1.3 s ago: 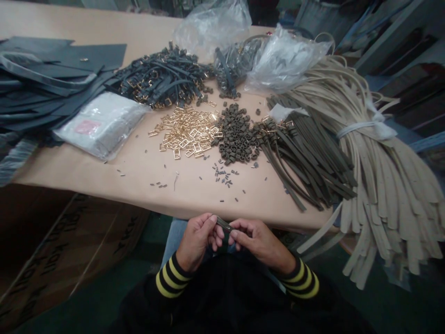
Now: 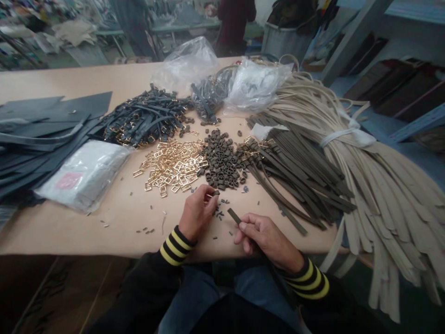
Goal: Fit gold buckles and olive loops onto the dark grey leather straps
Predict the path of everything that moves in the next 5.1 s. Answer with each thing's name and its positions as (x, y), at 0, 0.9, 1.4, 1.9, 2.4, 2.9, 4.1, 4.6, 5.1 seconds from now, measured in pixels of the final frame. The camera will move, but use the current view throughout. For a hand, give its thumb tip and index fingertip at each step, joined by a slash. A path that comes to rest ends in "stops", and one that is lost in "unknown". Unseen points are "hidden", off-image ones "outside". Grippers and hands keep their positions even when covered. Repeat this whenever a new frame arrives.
dark olive-grey leather strap: (240, 223) (230, 256) (229, 265) (223, 264) (223, 249) (227, 226) (242, 242) (245, 246) (250, 258)
gold buckle: hidden hidden hidden hidden hidden hidden (233, 253) (235, 254) (233, 265)
olive loop: (216, 192) (217, 250) (223, 261) (226, 265) hidden hidden hidden hidden hidden
left hand: (217, 197)/(215, 196) (221, 252)/(218, 255) (224, 258)/(220, 259) (219, 252)/(218, 265) (212, 240)/(213, 251) (184, 190)/(190, 193) (236, 256)/(234, 254) (235, 255)/(237, 264) (232, 259)/(229, 257)
right hand: (237, 223)/(240, 233) (239, 261)/(245, 277) (229, 264)/(236, 280) (226, 269)/(231, 271) (226, 250)/(233, 262) (227, 229)/(233, 240) (234, 252)/(242, 269) (236, 258)/(240, 270) (254, 258)/(250, 261)

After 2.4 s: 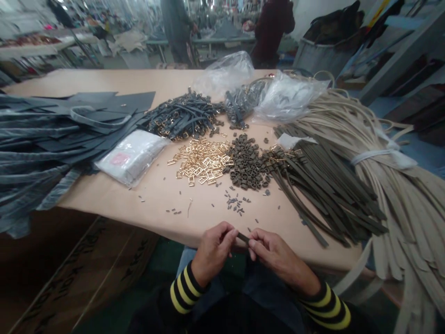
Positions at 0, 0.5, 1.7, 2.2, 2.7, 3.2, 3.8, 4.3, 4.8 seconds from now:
dark olive-grey leather strap: (243, 238) (249, 218) (264, 234) (266, 238) (268, 251) (265, 260) (251, 259) (259, 263) (249, 255)
gold buckle: hidden hidden (254, 242) (255, 243) (253, 252) (255, 257) (260, 265) (260, 270) (261, 265)
left hand: (235, 227)/(233, 237) (210, 181)/(215, 185) (257, 243)/(254, 243) (257, 242)/(256, 253) (253, 246)/(248, 245) (254, 253)/(251, 247) (264, 262)/(261, 259) (262, 263)/(257, 263) (255, 254)/(252, 256)
right hand: (246, 239)/(251, 252) (249, 221)/(252, 232) (255, 240)/(260, 258) (257, 246)/(258, 258) (272, 251)/(268, 254) (268, 260)/(267, 267) (263, 268)/(256, 257) (264, 269)/(256, 268) (265, 265)/(259, 265)

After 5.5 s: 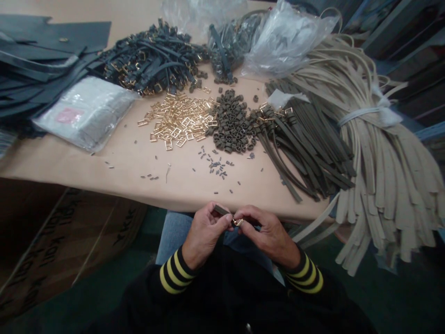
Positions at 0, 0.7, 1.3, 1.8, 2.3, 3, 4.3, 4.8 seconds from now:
dark olive-grey leather strap: (225, 212) (239, 216) (238, 227) (236, 231) (236, 223) (235, 228) (236, 225) (242, 176)
gold buckle: (237, 223) (241, 215) (240, 226) (238, 228) (232, 223) (237, 227) (223, 226) (212, 192)
olive loop: hidden hidden hidden hidden hidden hidden (240, 226) (230, 184)
left hand: (236, 214)/(229, 216) (231, 219)/(239, 219) (237, 228)/(235, 226) (238, 231)/(229, 228) (233, 221)/(228, 219) (233, 221)/(233, 216) (230, 220)/(227, 227) (221, 188)/(216, 199)
right hand: (240, 221)/(234, 221) (239, 219)/(238, 218) (237, 228)/(234, 229) (239, 228)/(232, 228) (237, 227)/(231, 218) (240, 231)/(241, 232) (244, 222)/(237, 224) (239, 149)/(237, 150)

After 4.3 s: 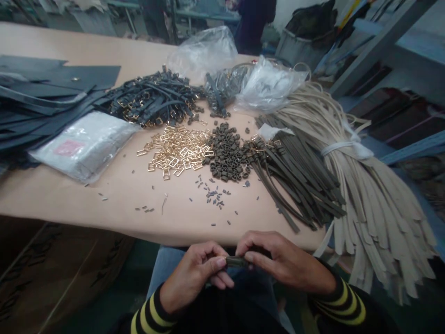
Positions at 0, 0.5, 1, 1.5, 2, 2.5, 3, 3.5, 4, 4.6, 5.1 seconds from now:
dark olive-grey leather strap: (238, 262) (242, 206) (238, 208) (254, 209) (259, 220) (257, 220) (247, 242) (245, 258) (244, 253) (278, 188) (278, 188)
gold buckle: (224, 263) (213, 223) (214, 223) (222, 233) (227, 240) (222, 239) (218, 240) (221, 253) (227, 252) (255, 146) hidden
olive loop: (242, 262) (230, 213) (230, 213) (235, 226) (238, 231) (240, 236) (242, 241) (241, 257) hidden hidden hidden
olive loop: hidden (235, 174) (235, 183) (238, 227) (233, 240) (228, 238) (237, 242) (236, 257) (237, 253) hidden hidden
left hand: (232, 256)/(228, 263) (221, 219)/(215, 229) (221, 221)/(216, 229) (229, 231)/(224, 239) (232, 241)/(229, 242) (235, 241)/(231, 238) (233, 241)/(228, 246) (232, 256)/(228, 260) (237, 254)/(238, 260) (237, 202)/(238, 195) (238, 202)/(241, 199)
right hand: (246, 257)/(239, 260) (237, 176)/(235, 176) (236, 189)/(234, 189) (239, 230)/(238, 229) (237, 244)/(232, 238) (231, 240)/(231, 244) (246, 249)/(248, 244) (245, 263)/(251, 280) (243, 258)/(248, 270) (285, 149)/(284, 152) (317, 151)/(314, 153)

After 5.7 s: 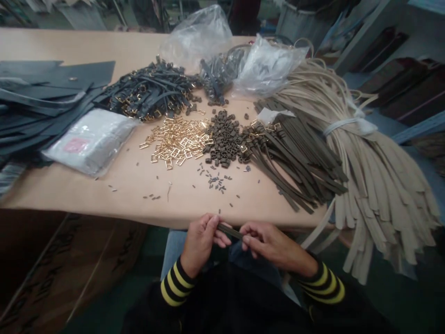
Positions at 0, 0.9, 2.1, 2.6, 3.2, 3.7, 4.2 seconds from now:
dark olive-grey leather strap: (232, 232) (235, 241) (226, 238) (228, 218) (222, 231) (229, 233) (232, 198)
left hand: (219, 213)/(222, 221) (185, 222)/(186, 233) (222, 229)/(222, 230) (238, 257)/(240, 264) (216, 220)/(215, 233) (225, 225)/(225, 237) unknown
right hand: (244, 239)/(244, 243) (289, 252)/(284, 251) (227, 242)/(230, 241) (230, 229)/(232, 228) (227, 235)/(228, 234) (228, 228)/(232, 235) (233, 198)/(237, 208)

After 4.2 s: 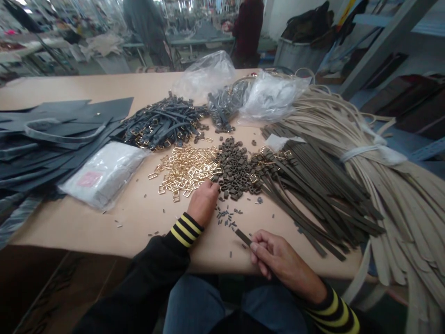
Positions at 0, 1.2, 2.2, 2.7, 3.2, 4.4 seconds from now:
dark olive-grey leather strap: (245, 239) (242, 274) (240, 239) (242, 242) (249, 250) (253, 261)
olive loop: hidden (244, 273) hidden hidden hidden (268, 275)
gold buckle: hidden hidden (178, 194) (184, 204) (244, 263) (248, 275)
right hand: (247, 241)/(252, 252) (247, 265)/(244, 268) (246, 245)/(249, 256) (247, 248)/(250, 258) (247, 265)/(245, 268) (253, 276)/(256, 286)

